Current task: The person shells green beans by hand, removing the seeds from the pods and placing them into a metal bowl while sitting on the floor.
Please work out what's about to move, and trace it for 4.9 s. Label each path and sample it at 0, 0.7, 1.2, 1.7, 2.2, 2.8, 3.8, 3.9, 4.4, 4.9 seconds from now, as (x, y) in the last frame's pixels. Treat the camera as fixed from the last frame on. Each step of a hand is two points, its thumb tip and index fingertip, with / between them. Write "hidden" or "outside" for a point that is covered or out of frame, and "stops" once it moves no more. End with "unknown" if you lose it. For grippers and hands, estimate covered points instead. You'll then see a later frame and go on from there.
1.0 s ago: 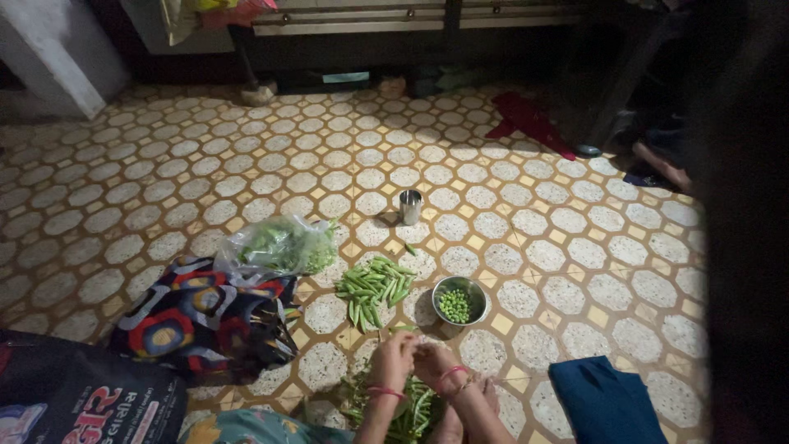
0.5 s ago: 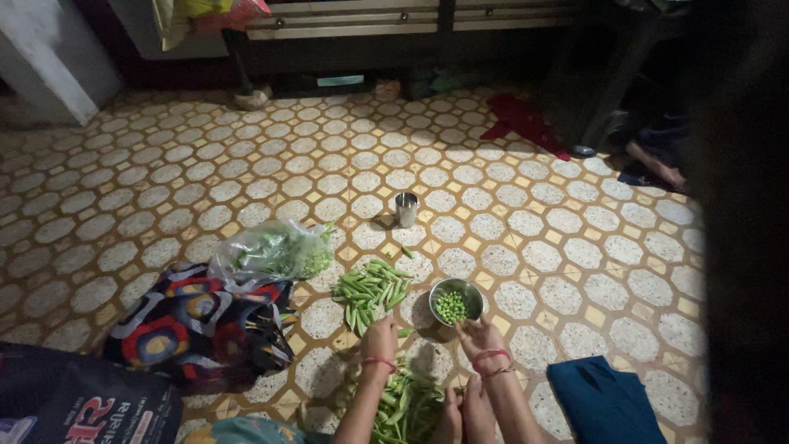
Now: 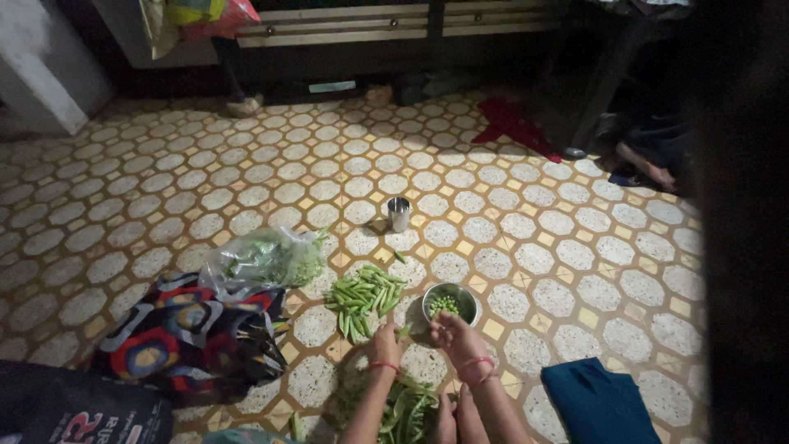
green bean pod: (403, 332) (421, 326) (420, 320) (412, 318) (397, 326) (396, 324) (401, 332) (401, 331) (394, 329) (393, 339)
left hand: (400, 334)/(396, 329) (420, 330)/(414, 326) (416, 329)/(416, 325) (412, 324)/(413, 329) (395, 317)/(395, 326) (392, 327)/(395, 326) (396, 324)/(398, 327) (395, 324)/(398, 324) (392, 327)/(392, 332) (390, 327)/(387, 334)
right hand: (450, 313)/(441, 312) (427, 316)/(423, 319) (426, 312)/(420, 318) (416, 320)/(411, 321) (402, 335)/(404, 331) (406, 329)/(406, 335) (412, 327)/(408, 333) (412, 326)/(408, 332) (400, 331)/(398, 337) (397, 343)/(392, 340)

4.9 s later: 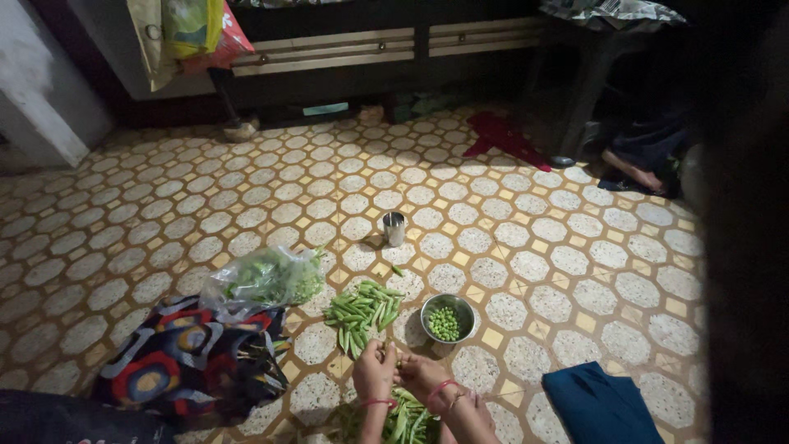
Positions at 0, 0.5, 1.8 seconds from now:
left hand: (392, 344)/(389, 352) (387, 348)/(377, 345) (349, 353)/(345, 349)
right hand: (400, 361)/(395, 358) (398, 363)/(395, 357) (444, 313)/(438, 311)

